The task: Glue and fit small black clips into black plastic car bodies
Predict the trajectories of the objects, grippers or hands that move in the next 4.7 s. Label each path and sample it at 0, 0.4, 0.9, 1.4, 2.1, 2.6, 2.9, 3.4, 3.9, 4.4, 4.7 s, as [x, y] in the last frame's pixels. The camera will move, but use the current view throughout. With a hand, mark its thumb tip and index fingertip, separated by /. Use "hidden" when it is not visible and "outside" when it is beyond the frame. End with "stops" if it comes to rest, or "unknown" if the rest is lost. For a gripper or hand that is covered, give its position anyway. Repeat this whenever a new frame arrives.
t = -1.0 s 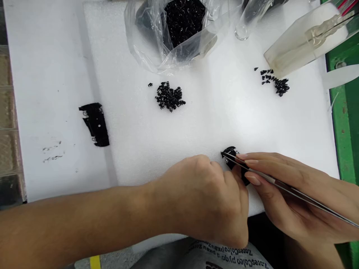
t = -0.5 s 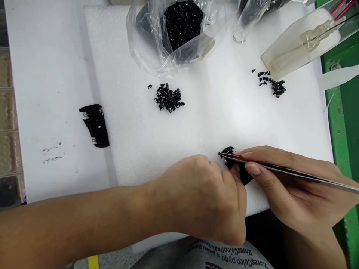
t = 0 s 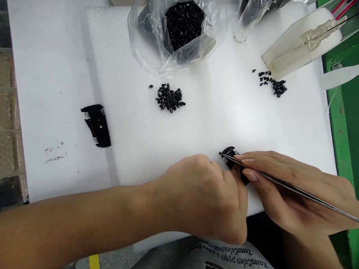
metal tweezers: [289, 187] [291, 191] [293, 175] [290, 189] [291, 193] [291, 201] [292, 201] [300, 152] [295, 154] [297, 158] [296, 159]
left hand: [227, 184]/[221, 192] [232, 184]/[228, 183] [237, 188]/[231, 179] [231, 185]/[228, 185] [228, 184]/[222, 195] [230, 186]/[223, 195] [231, 186]/[223, 193] [234, 182]/[228, 181] [233, 181]/[225, 185] [232, 181]/[226, 182] [234, 181]/[228, 180]
right hand: [249, 168]/[248, 160] [249, 170]/[251, 159] [257, 161]/[258, 149] [248, 174]/[242, 162] [246, 173]/[248, 161] [247, 178]/[242, 167] [246, 177]/[242, 165] [247, 152]/[247, 142] [244, 156]/[244, 148] [250, 157]/[249, 149] [249, 157]/[252, 149]

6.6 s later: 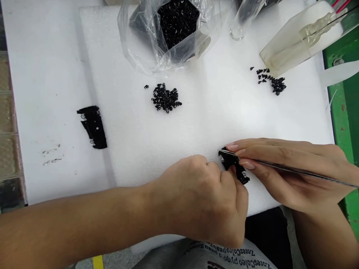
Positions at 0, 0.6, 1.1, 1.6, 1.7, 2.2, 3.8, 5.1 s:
metal tweezers: [292, 170] [279, 101] [252, 96] stops
thin needle applicator: [332, 22] [332, 22] [351, 5] [342, 136] [298, 153] [270, 153] hidden hidden
left hand: [232, 190]/[224, 189] [228, 183]/[224, 180] [222, 179]/[225, 174] [227, 178]/[217, 186] [230, 179]/[219, 186] [232, 177]/[222, 187] [230, 180]/[221, 180] [227, 181]/[227, 175]
right hand: [244, 161]/[242, 150] [229, 114]/[222, 115] outside outside [326, 150]/[321, 161] [280, 151]/[280, 160] unknown

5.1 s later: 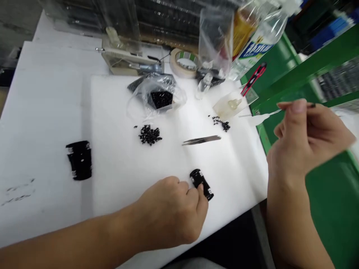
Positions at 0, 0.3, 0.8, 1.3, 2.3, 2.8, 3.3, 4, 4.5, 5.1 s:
metal tweezers: [202, 140] [202, 140] [202, 140] [268, 130] [260, 132] [260, 132] [259, 133] [260, 134] [247, 149] [253, 142]
thin needle applicator: [278, 111] [266, 90] [242, 97] stops
right hand: [292, 105]/[279, 119] [294, 67]/[276, 89] [195, 163]/[201, 117] [241, 130]/[243, 124] [236, 134]/[238, 128] [236, 135]/[237, 129] [234, 134]/[235, 129] [234, 133]/[235, 130] [230, 144]/[228, 135] [231, 138]/[231, 131]

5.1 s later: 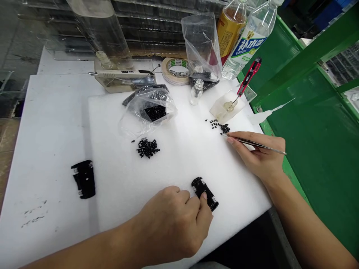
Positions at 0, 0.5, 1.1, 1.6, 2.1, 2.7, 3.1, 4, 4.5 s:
metal tweezers: [254, 144] [257, 139] [266, 194] [242, 218] [248, 197] [238, 181] [243, 184] [245, 150] [200, 141]
small black clip: [222, 134] [222, 134] [209, 171] [198, 182] hidden hidden hidden hidden hidden
left hand: [205, 212]/[206, 201] [204, 210]/[206, 200] [205, 211]/[203, 205] [204, 210]/[201, 214] [208, 212]/[201, 210] [208, 214]/[204, 205] [207, 212]/[203, 204] [205, 213]/[204, 203] [201, 209]/[204, 201]
right hand: [231, 142]/[229, 135] [232, 138]/[232, 134] [226, 178]/[224, 169] [215, 197]/[210, 188] [216, 186]/[211, 178] [211, 183]/[205, 179] [214, 184]/[209, 181] [206, 151]/[200, 150] [239, 99]/[245, 96]

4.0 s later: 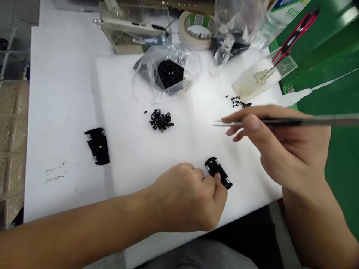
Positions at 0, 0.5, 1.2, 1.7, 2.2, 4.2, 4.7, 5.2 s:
metal tweezers: [289, 122] [222, 113] stops
black plastic car body: [219, 173] [216, 172] [218, 173] [218, 173] [216, 174] outside hidden hidden
black plastic car body: hidden hidden hidden hidden hidden hidden outside [40, 168]
thin needle applicator: [273, 68] [270, 68] [255, 162] [246, 162] [310, 103] hidden hidden hidden
left hand: [215, 191]/[215, 182] [211, 187]/[215, 180] [217, 189]/[214, 182] [218, 189]/[215, 182] [214, 187]/[212, 182] outside outside [77, 182]/[90, 167]
right hand: [229, 125]/[221, 124] [280, 62]/[289, 59] [266, 163]/[271, 164] [254, 163]/[258, 165] [350, 96]/[339, 105] unknown

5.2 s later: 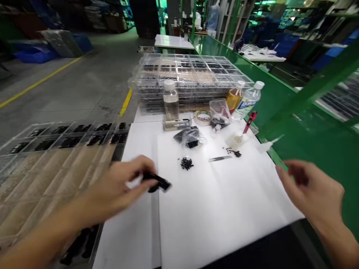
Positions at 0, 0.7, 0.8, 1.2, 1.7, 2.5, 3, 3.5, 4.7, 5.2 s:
black plastic car body: [156, 181] [231, 196] stops
white glue bottle with fine nozzle: [265, 146] [269, 178] [266, 177] [262, 175] [258, 171] [257, 171] [257, 171] [262, 188] [257, 187] hidden
left hand: [167, 187]/[168, 183] [236, 213]/[233, 196] [238, 212]/[233, 194] [233, 210]/[231, 194] stops
right hand: [278, 161]/[288, 156] [265, 176]/[256, 169] [259, 179]/[251, 170] [254, 174]/[248, 172] [251, 167]/[246, 175] [249, 167]/[244, 175] [249, 167]/[245, 176] [251, 189]/[246, 181] [248, 188]/[240, 182] unknown

